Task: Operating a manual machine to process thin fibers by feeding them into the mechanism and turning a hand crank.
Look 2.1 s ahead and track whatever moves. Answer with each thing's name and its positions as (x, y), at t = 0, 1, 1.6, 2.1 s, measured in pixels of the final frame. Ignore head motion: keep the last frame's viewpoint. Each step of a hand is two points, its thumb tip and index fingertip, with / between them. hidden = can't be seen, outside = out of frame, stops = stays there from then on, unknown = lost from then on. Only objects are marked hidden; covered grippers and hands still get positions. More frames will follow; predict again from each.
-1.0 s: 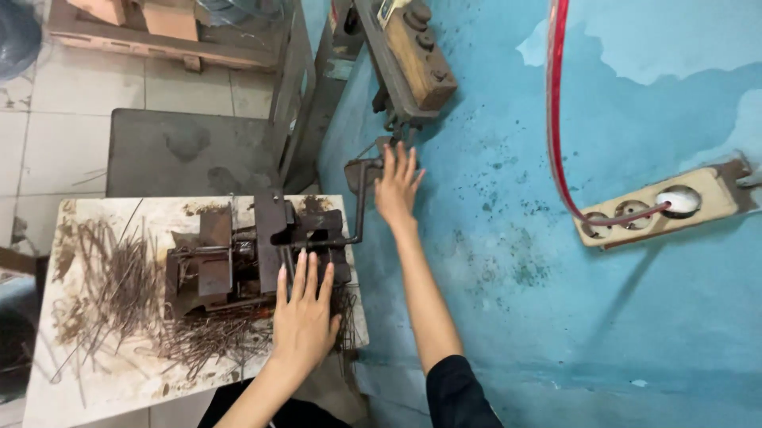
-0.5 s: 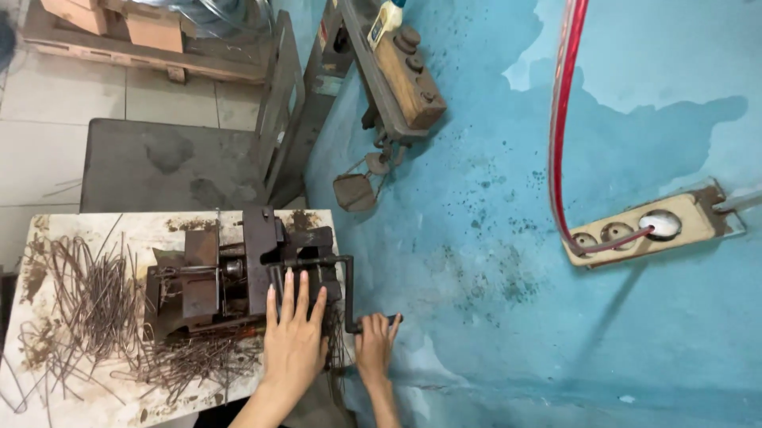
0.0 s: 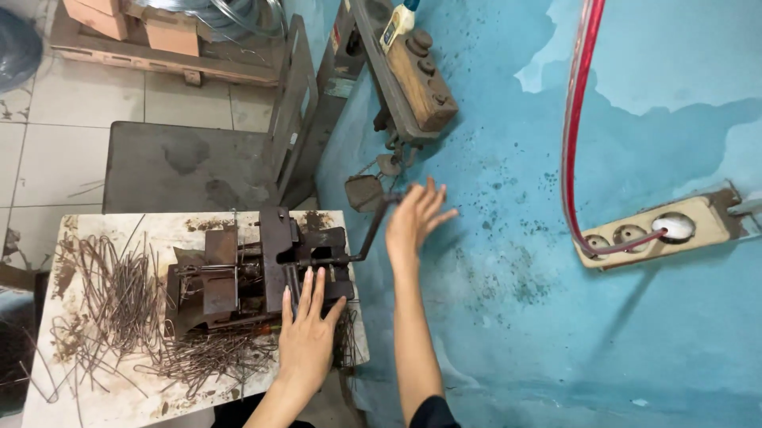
black metal hand crank: (374, 228) (385, 277) (358, 257) (381, 293)
right hand: (413, 207)/(412, 192) (416, 278)/(431, 280) (340, 250)/(354, 241) (407, 312)/(417, 318)

